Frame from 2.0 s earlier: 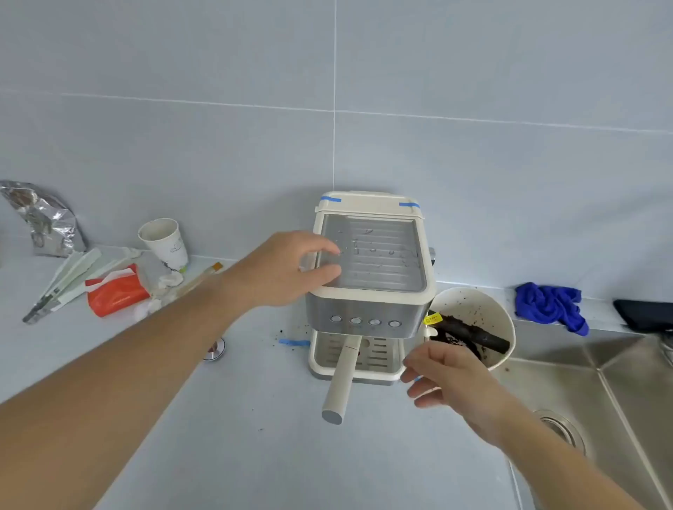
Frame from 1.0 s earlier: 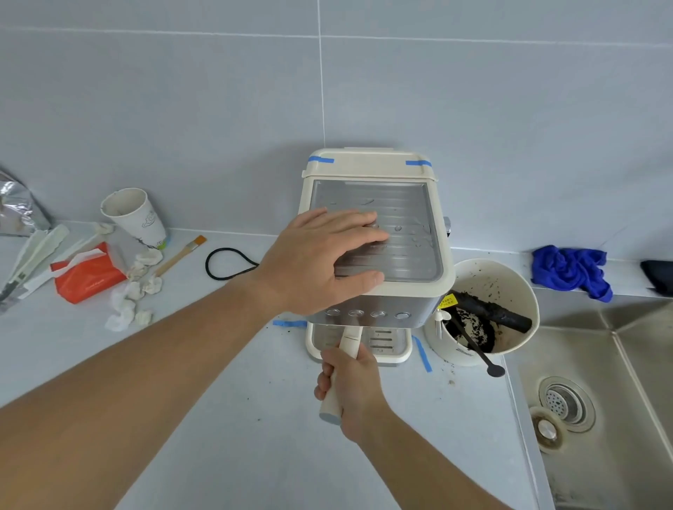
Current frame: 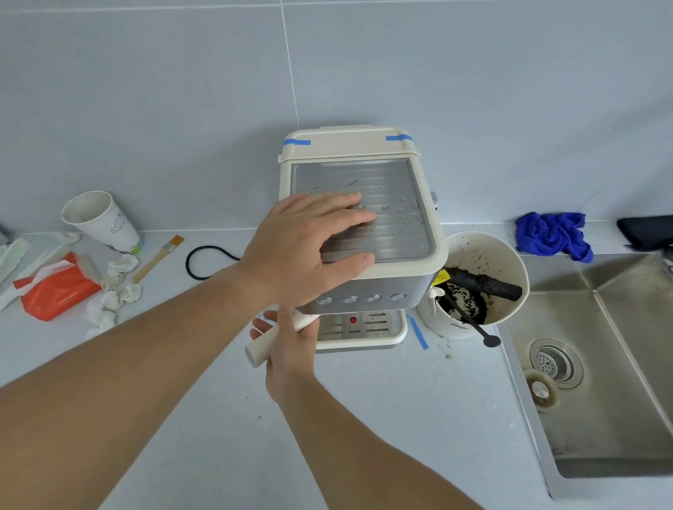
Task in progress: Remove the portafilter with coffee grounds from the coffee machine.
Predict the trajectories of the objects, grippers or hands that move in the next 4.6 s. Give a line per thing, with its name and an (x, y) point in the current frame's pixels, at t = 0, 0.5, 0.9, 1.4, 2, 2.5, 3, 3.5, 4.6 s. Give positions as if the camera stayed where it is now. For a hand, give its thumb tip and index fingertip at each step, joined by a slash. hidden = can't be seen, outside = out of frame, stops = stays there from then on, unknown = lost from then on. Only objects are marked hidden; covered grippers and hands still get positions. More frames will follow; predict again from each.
portafilter with cream handle: (297, 323) (327, 377) (354, 405) (481, 425) (575, 369) (595, 326) (567, 285) (562, 285) (545, 280)
left hand: (368, 251)/(370, 211) (366, 252)/(371, 211) (369, 254)/(371, 211) (413, 223)/(391, 202) (438, 211)/(411, 192) (438, 214)/(412, 187) (438, 212)/(411, 186) stops
right hand: (278, 304)/(285, 303) (295, 387)/(304, 391) (330, 426)/(341, 429) (464, 449)/(459, 450) (561, 383)/(544, 392) (585, 328)/(553, 339) (563, 288)/(538, 288) (565, 308)/(540, 275) (557, 312)/(542, 274)

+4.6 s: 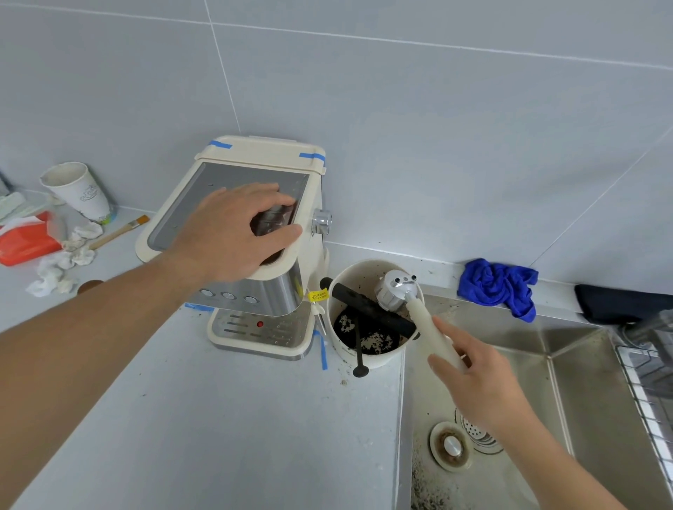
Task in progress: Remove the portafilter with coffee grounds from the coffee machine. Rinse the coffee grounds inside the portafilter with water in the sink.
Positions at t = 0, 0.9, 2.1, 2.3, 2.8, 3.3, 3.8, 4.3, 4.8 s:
portafilter with cream handle: (424, 321) (421, 316) (423, 341) (420, 347) (470, 387) (527, 410) (548, 416) (561, 404) (565, 392)
left hand: (298, 224)/(295, 198) (297, 224)/(296, 198) (297, 224)/(298, 211) (289, 225)/(292, 223) (425, 391)/(436, 380) (516, 411)/(497, 393) (553, 417)/(557, 400) (561, 408)/(566, 390) (568, 393)/(568, 378)
right hand: (433, 356)/(428, 315) (426, 357)/(428, 312) (409, 380)/(409, 366) (416, 384)/(401, 375) (475, 418)/(454, 395) (534, 437)/(508, 412) (552, 451)/(542, 420) (643, 401)/(643, 388) outside

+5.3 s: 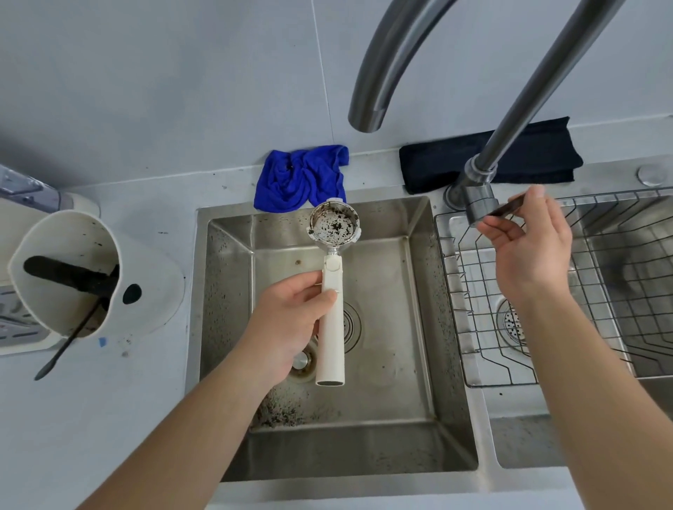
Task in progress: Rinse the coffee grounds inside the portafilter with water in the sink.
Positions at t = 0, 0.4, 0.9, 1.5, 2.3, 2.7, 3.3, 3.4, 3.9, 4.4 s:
portafilter with cream handle: (332, 292) (335, 289) (329, 278) (330, 275) (346, 271) (342, 274) (350, 276) (350, 277) (326, 273) (336, 246)
left hand: (334, 296)/(337, 276) (338, 295)/(345, 273) (332, 284)/(336, 257) (331, 280)/(335, 251) (346, 275)/(356, 252) (342, 265)/(353, 266) (354, 266)/(363, 264) (357, 266)/(362, 263) (338, 269)/(350, 253) (340, 257)/(347, 224)

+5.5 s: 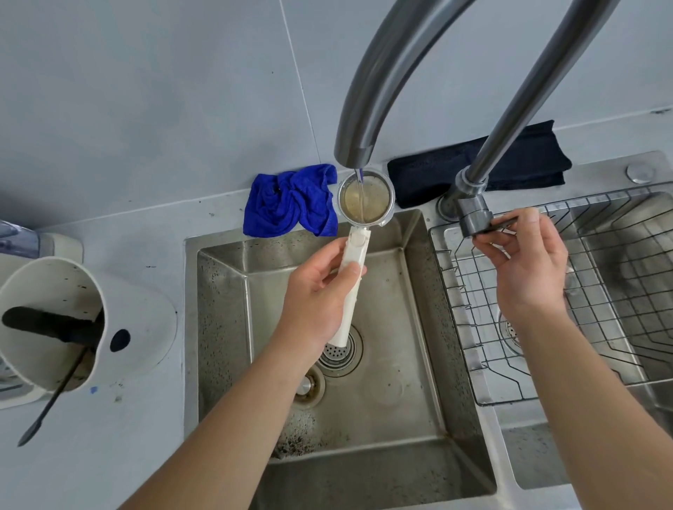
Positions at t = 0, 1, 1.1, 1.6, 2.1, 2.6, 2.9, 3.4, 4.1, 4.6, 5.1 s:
portafilter with cream handle: (352, 259) (318, 282) (316, 278) (307, 268) (315, 266) (326, 262) (343, 253) (353, 238) (361, 256) (328, 295) (316, 298)
left hand: (362, 263)/(366, 235) (323, 294)/(330, 264) (320, 292)/(328, 261) (301, 282)/(313, 248) (314, 280)/(323, 246) (328, 271)/(336, 244) (346, 258)/(351, 234) (357, 242)/(360, 228) (362, 258)/(369, 264) (332, 295)/(343, 272) (333, 303)/(331, 274)

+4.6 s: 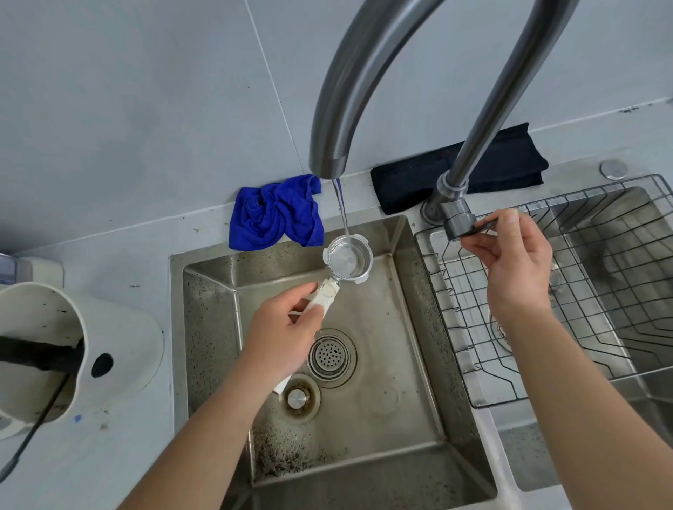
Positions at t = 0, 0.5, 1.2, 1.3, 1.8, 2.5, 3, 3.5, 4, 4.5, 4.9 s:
portafilter with cream handle: (317, 306) (305, 309) (330, 282) (333, 271) (343, 248) (341, 267) (330, 302) (325, 311) (297, 299) (308, 280) (314, 280)
left hand: (321, 305)/(331, 282) (323, 313)/(319, 285) (339, 270)/(340, 256) (340, 258)/(343, 249) (352, 226)/(359, 228) (353, 249)/(361, 243) (339, 297)/(344, 273) (346, 320)/(347, 282) (315, 312)/(315, 276) (325, 289)/(314, 250) (331, 285)/(323, 248)

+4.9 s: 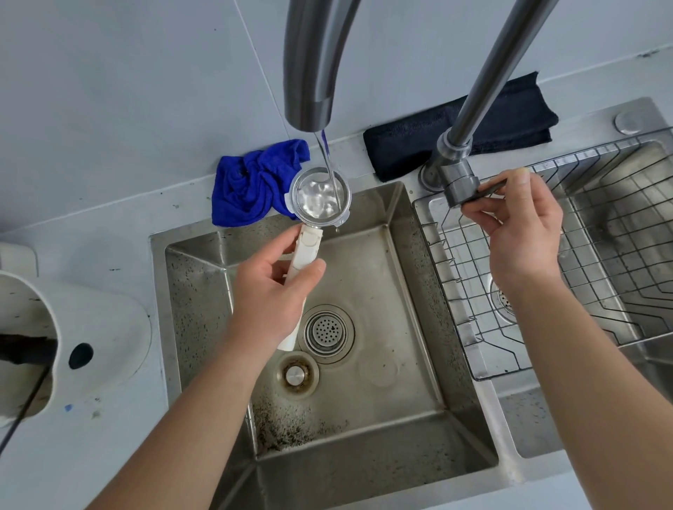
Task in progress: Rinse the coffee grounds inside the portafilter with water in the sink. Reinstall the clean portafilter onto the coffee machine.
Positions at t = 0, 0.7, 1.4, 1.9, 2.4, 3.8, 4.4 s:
portafilter with cream handle: (304, 256) (317, 294) (322, 228) (333, 241) (320, 306) (298, 332) (318, 343)
metal faucet lever: (491, 188) (491, 189) (491, 189) (491, 188) (493, 187) (503, 178) (503, 178)
left hand: (323, 261)/(312, 220) (335, 299)/(349, 258) (328, 210)/(337, 198) (339, 218)/(351, 213) (330, 293)/(347, 280) (315, 318)/(328, 303) (331, 339)/(345, 309)
right hand: (514, 169)/(489, 188) (515, 165)/(492, 184) (516, 164)/(489, 185) (515, 165)/(491, 183) (516, 161)/(489, 185) (455, 237)/(458, 253) (333, 317)/(328, 325)

